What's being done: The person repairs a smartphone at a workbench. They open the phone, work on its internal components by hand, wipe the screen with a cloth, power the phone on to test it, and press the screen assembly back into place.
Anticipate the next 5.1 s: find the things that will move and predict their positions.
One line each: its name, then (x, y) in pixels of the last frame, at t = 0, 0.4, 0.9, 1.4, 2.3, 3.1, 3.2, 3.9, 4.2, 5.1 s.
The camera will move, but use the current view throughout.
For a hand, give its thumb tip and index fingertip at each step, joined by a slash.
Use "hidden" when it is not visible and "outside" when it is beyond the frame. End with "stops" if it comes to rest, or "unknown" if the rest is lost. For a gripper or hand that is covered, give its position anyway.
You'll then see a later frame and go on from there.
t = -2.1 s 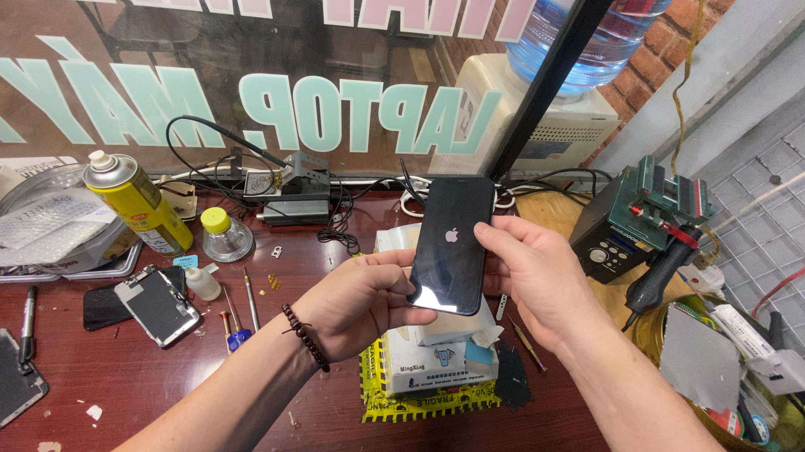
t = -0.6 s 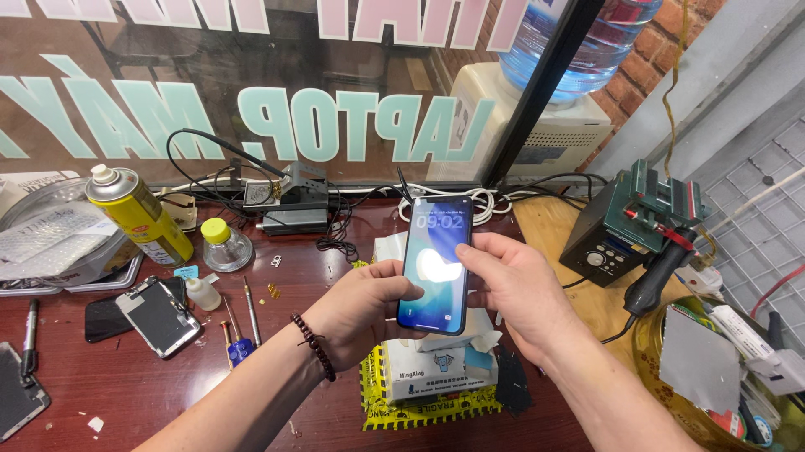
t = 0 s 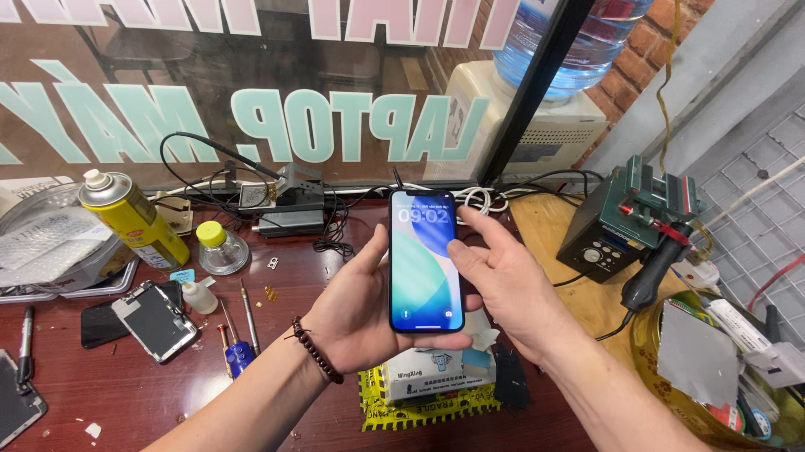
black smartphone: (425, 261) (413, 252) (413, 253) (412, 254) (415, 253) (411, 247) (411, 246) (412, 252) (406, 245) (419, 254)
left hand: (378, 223)/(455, 244) (375, 213)/(447, 239) (374, 217)/(442, 242) (373, 218)/(441, 241) (378, 213)/(444, 240) (378, 211)/(433, 237) (378, 211)/(433, 235) (385, 212)/(437, 243) (373, 206)/(430, 234) (391, 217)/(450, 242)
right hand: (449, 248)/(453, 217) (418, 313)/(438, 205) (437, 287)/(455, 212) (417, 304)/(433, 208) (460, 227)/(463, 190) (443, 249)/(458, 202) (419, 303)/(421, 254) (426, 276)/(431, 228) (444, 272)/(449, 234) (457, 259)/(450, 232)

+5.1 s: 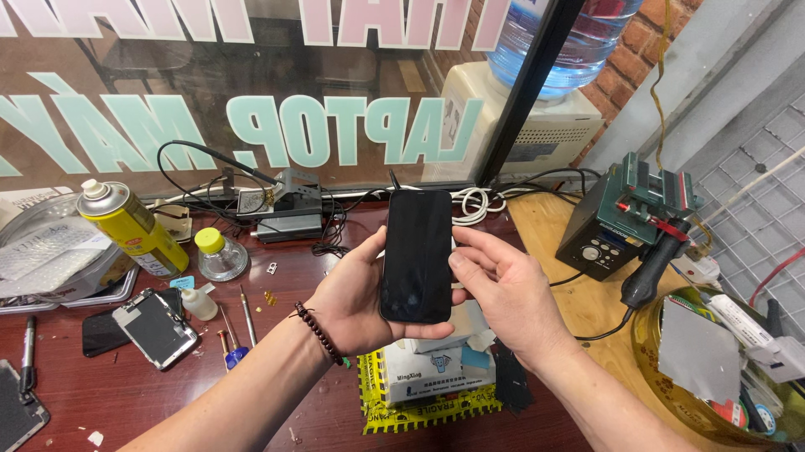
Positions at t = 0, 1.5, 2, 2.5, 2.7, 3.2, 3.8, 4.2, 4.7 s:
black smartphone: (416, 256) (414, 262) (407, 258) (404, 259) (409, 265) (408, 261) (408, 264) stops
left hand: (387, 221)/(447, 243) (386, 220)/(441, 253) (380, 216)/(437, 251) (375, 224)/(427, 244) (378, 228)/(433, 256) (379, 225)/(431, 250) (380, 223)/(435, 251) (379, 225)/(438, 260) (382, 225)/(440, 260)
right hand: (454, 260)/(447, 233) (444, 246)/(452, 206) (440, 246)/(450, 211) (393, 344)/(393, 295) (432, 262)/(442, 227) (409, 324)/(416, 274) (429, 285)/(440, 226) (471, 229)/(482, 182) (474, 234)/(471, 223)

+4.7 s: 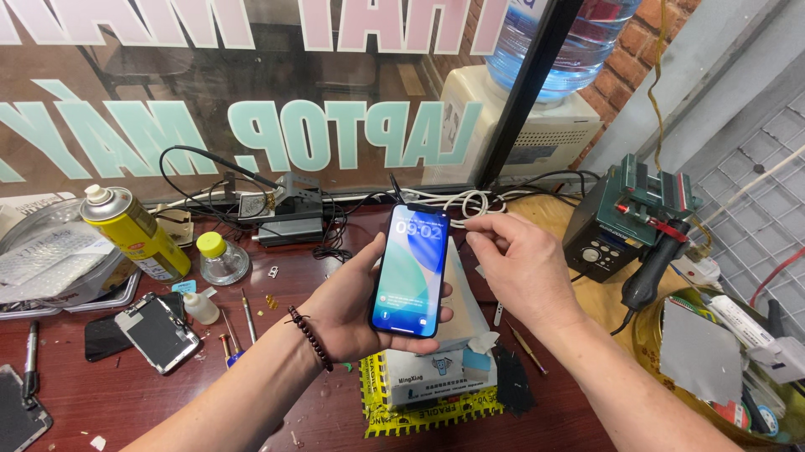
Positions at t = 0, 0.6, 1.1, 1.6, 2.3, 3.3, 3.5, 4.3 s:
black smartphone: (410, 270) (410, 274) (401, 259) (413, 272) (409, 272) (419, 270) (420, 269) (429, 272)
left hand: (383, 228)/(441, 263) (382, 234)/(442, 266) (371, 224)/(425, 249) (385, 229)/(442, 261) (385, 240)/(439, 260) (382, 242)/(445, 260) (387, 242)/(448, 259) (405, 237)/(464, 267)
right hand: (474, 237)/(471, 225) (476, 232)/(462, 218) (441, 305)/(406, 289) (480, 228)/(464, 208) (480, 277)/(467, 266) (455, 268)/(445, 247) (457, 268)/(447, 246) (475, 224)/(477, 195)

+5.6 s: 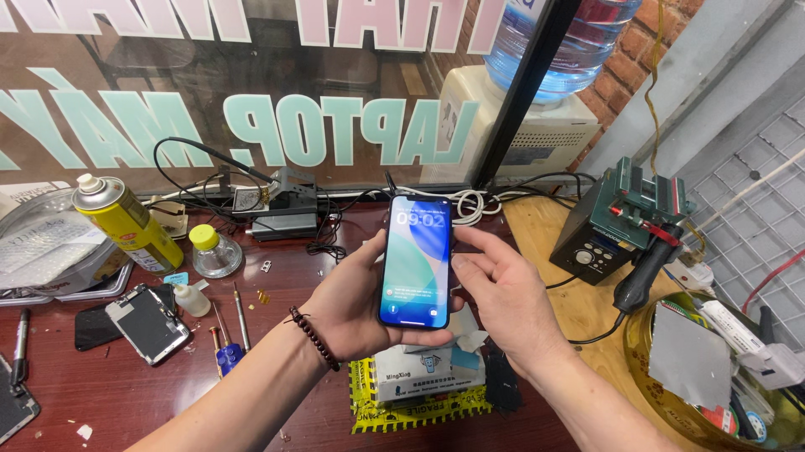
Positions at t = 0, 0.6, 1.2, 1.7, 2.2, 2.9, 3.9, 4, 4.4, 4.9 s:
black smartphone: (416, 261) (418, 273) (418, 286) (421, 287) (423, 287) (423, 286) (421, 279) stops
left hand: (389, 225)/(451, 254) (406, 242)/(416, 272) (406, 313)/(386, 272) (400, 331)/(372, 268) (395, 328)/(381, 271) (400, 311)/(382, 271) (393, 263)/(400, 259) stops
right hand: (453, 261)/(446, 233) (470, 259)/(462, 263) (463, 284)/(468, 275) (454, 311)/(443, 243) (458, 306)/(434, 241) (464, 295)/(440, 248) (434, 281)/(422, 275) (434, 286)/(421, 277) (429, 291)/(420, 281) (429, 293)/(428, 295)

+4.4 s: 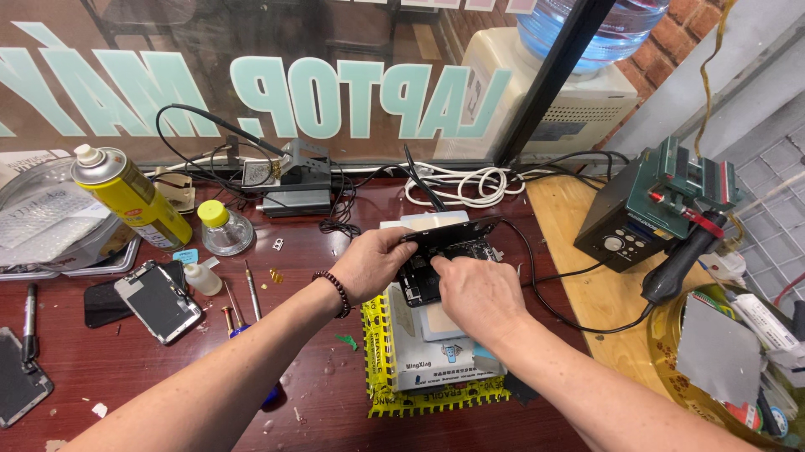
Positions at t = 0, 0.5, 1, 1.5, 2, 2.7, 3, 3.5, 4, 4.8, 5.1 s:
right hand: (446, 274)/(436, 264) (445, 276)/(444, 278) (445, 274)/(434, 264) (445, 265)/(445, 255) (444, 264)/(443, 251) (441, 263)/(434, 246) (461, 254)/(460, 238) (445, 259)/(436, 246) (438, 254)/(427, 249) (443, 259)/(443, 247) (442, 260)/(436, 243)

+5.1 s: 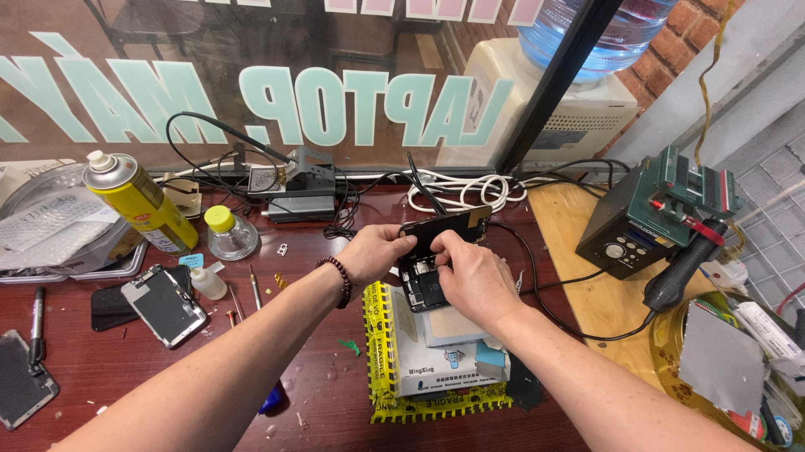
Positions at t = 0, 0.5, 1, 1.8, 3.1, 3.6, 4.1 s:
right hand: (445, 266)/(439, 249) (447, 268)/(434, 249) (447, 268)/(432, 250) (449, 262)/(447, 246) (453, 277)/(439, 269) (458, 278)/(444, 264) (460, 275)/(449, 263)

